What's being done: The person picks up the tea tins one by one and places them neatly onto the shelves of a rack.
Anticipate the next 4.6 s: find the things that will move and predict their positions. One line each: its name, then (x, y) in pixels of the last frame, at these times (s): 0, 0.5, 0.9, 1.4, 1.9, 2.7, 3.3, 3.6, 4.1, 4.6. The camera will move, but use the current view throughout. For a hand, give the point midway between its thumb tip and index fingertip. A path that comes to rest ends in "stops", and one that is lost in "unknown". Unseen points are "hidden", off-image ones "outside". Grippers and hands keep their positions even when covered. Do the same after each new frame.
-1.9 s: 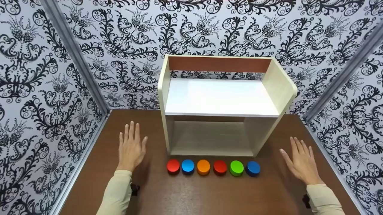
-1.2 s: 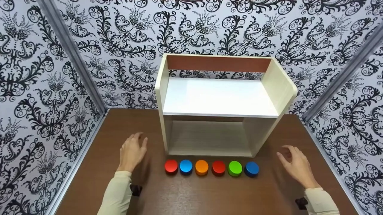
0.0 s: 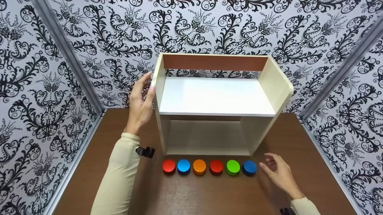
dark blue tea tin: (250, 168) (250, 168) (250, 168) (250, 168) (250, 168) (250, 167) (254, 165) (255, 160) (247, 151) (232, 139)
right hand: (263, 161) (256, 163) (258, 163) (258, 169) (253, 169) (246, 169) (251, 166) (251, 162) (243, 153) (227, 143)

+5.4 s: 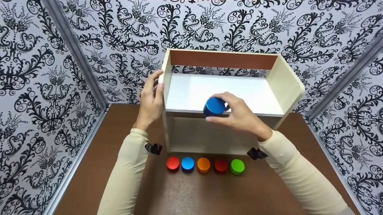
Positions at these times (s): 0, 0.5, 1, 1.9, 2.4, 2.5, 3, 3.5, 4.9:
dark blue tea tin: (214, 107) (199, 94) (192, 91) (190, 93) stops
right hand: (209, 112) (194, 97) (189, 94) (187, 96) (187, 95) (188, 95) (197, 96) (213, 107) (238, 151)

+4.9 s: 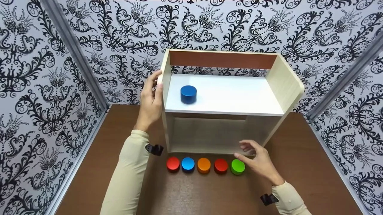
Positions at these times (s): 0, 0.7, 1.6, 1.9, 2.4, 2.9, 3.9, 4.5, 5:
green tea tin: (238, 167) (238, 167) (238, 167) (238, 166) (239, 167) (240, 161) (235, 141) (233, 123) (230, 103)
right hand: (238, 151) (240, 165) (236, 169) (234, 168) (236, 169) (236, 163) (231, 143) (228, 126) (226, 105)

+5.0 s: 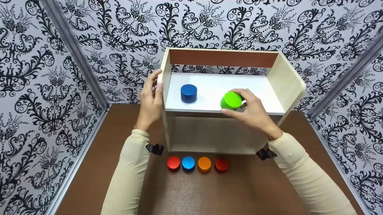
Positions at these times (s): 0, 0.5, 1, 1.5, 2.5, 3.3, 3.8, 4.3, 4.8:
green tea tin: (231, 102) (226, 96) stops
right hand: (226, 104) (223, 99) (222, 97) (221, 96) (231, 95) (244, 118) (241, 138) (233, 153) (230, 164)

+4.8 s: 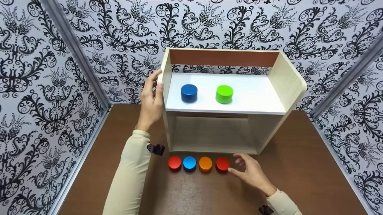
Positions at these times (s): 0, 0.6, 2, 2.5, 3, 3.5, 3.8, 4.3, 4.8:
red tea tin: (222, 165) (222, 165) (223, 165) (226, 164) (235, 154) (247, 141) (255, 126) (259, 102) (258, 95)
right hand: (231, 164) (229, 173) (221, 167) (224, 166) (232, 158) (242, 145) (249, 130) (254, 105) (255, 99)

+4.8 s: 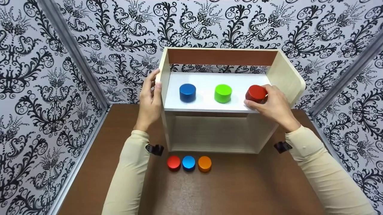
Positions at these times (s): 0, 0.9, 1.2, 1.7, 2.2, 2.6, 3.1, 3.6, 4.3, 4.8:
right hand: (254, 99) (256, 98) (255, 99) (256, 97) (259, 97) (257, 107) (250, 128) (238, 147) (217, 173) (211, 175)

